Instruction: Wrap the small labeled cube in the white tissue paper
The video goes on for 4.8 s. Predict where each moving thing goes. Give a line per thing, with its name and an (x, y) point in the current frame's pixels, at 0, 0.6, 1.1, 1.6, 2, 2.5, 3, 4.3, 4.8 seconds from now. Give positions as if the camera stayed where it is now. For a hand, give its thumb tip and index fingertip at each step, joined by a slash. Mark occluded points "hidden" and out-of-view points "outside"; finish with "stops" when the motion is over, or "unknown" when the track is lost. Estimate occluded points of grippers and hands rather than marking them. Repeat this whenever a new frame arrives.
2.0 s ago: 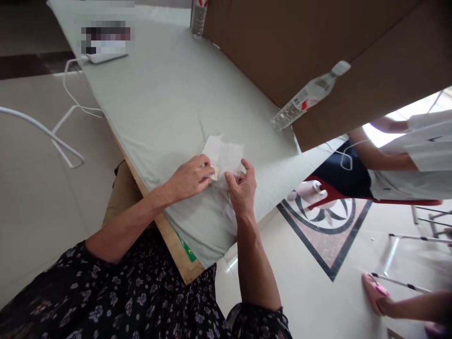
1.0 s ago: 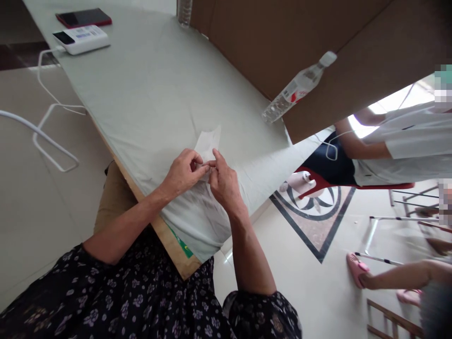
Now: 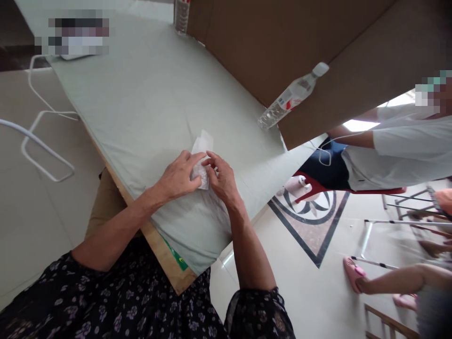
white tissue paper: (202, 158) (203, 160) (204, 165) (194, 184) (196, 172) (201, 167) (197, 173) (190, 168) (195, 167)
small labeled cube: hidden hidden hidden hidden (194, 176) (199, 174) (196, 178) (190, 170) (195, 167)
left hand: (196, 176)/(205, 159) (197, 177)/(204, 170) (195, 175)/(197, 162) (184, 183)/(196, 172) (190, 182)/(199, 162) (201, 175)/(203, 159) (198, 178)/(198, 153) (191, 160)/(193, 156) (193, 167)/(191, 149)
right hand: (206, 168)/(201, 152) (200, 152)/(206, 151) (202, 159)/(202, 161) (198, 192)/(193, 177) (200, 169)/(197, 169) (200, 172)/(200, 163) (205, 167)/(201, 166) (193, 172)/(190, 170) (190, 179)/(200, 148)

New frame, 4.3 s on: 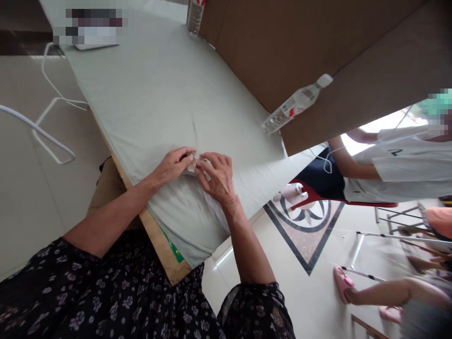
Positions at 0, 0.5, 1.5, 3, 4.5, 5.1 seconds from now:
white tissue paper: (194, 165) (198, 164) (193, 164) (196, 165) (203, 154) (208, 154)
left hand: (195, 156)/(197, 154) (196, 164)/(195, 147) (191, 161)/(191, 147) (189, 173)/(198, 143) (190, 153)/(188, 149) (179, 146)/(177, 149)
right hand: (196, 168)/(193, 167) (192, 175)/(205, 146) (191, 176)/(193, 161) (204, 158)/(201, 161) (223, 155)/(218, 161) (232, 155)/(226, 159)

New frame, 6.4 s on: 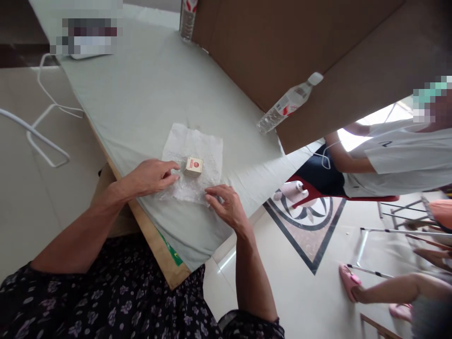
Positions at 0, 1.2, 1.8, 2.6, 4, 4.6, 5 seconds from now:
white tissue paper: (192, 162) (191, 158) (192, 160) (191, 158) (192, 146) (195, 153) (195, 156)
left hand: (177, 175)/(179, 172) (184, 174)/(186, 153) (182, 172)/(183, 153) (181, 179)/(185, 153) (187, 164)/(185, 165) (190, 167)/(184, 170) (190, 169)/(185, 172)
right hand: (206, 194)/(203, 192) (196, 175)/(198, 159) (229, 175)/(237, 164) (191, 171)/(193, 153) (203, 166)/(203, 169) (198, 168)/(200, 172) (199, 170)/(201, 175)

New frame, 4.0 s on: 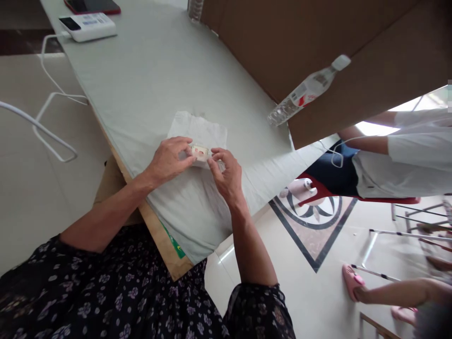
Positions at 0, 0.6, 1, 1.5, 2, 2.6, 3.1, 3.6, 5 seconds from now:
white tissue paper: (198, 137) (201, 146) (201, 149) (201, 147) (200, 150) (196, 149) (204, 151) (211, 160) (203, 149)
small labeled cube: (200, 154) (197, 165) (198, 169) (199, 169) hidden hidden hidden (200, 169) hidden
left hand: (193, 157)/(190, 158) (195, 160)/(189, 163) (196, 162)/(190, 166) (195, 161)/(191, 164) (191, 161)/(190, 159) (171, 159)/(160, 153) (184, 159)/(178, 159) (191, 169)/(197, 170) (197, 169)/(202, 153)
right hand: (209, 159)/(209, 162) (204, 161)/(205, 166) (205, 164)/(207, 169) (207, 162)/(207, 167) (192, 175)/(188, 170) (188, 171)/(186, 165) (188, 169)/(187, 157) (225, 185)/(227, 177) (203, 168)/(203, 150)

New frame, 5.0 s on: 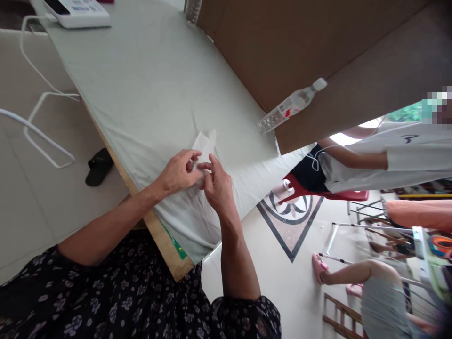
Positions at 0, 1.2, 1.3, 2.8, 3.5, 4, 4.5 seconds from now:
white tissue paper: (203, 153) (203, 154) (202, 154) (195, 173) (193, 169) stops
left hand: (197, 172)/(202, 156) (199, 170)/(206, 167) (199, 170)/(205, 167) (197, 182)/(194, 172) (197, 172)/(200, 159) (195, 171)/(199, 158) (193, 161)/(195, 156)
right hand: (203, 171)/(203, 153) (202, 148)/(206, 153) (202, 148)/(205, 153) (203, 167)/(198, 176) (196, 173)/(197, 158) (199, 149)/(199, 155) (197, 160)/(196, 163)

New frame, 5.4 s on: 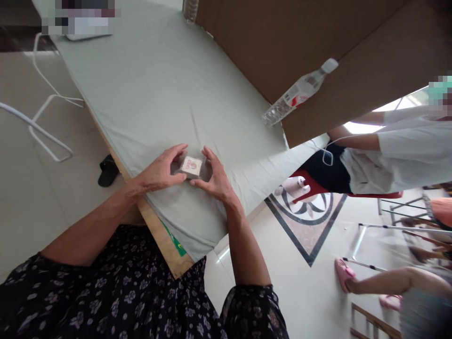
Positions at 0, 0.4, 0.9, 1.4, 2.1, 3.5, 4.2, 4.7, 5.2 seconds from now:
white tissue paper: (191, 167) (190, 155) (189, 154) (191, 156) (203, 147) (206, 147) (206, 162) (199, 160) (198, 159)
small labeled cube: (191, 167) (190, 155) (189, 154) (192, 157) (194, 165) (204, 160) (204, 160) (225, 157) (247, 161)
left hand: (186, 175)/(187, 145) (183, 165)/(184, 138) (182, 154)/(180, 139) (183, 158)/(182, 140) (192, 175)/(196, 152) (174, 140)/(177, 133) (184, 158)/(182, 159) (181, 164)/(187, 147) (182, 163)/(185, 151)
right hand: (188, 182)/(200, 147) (186, 169)/(197, 143) (196, 156)/(192, 154) (200, 141)/(196, 143) (239, 95)/(234, 99) (230, 150)/(232, 146) (215, 173)/(210, 169) (220, 163)/(228, 149) (208, 176)/(211, 162)

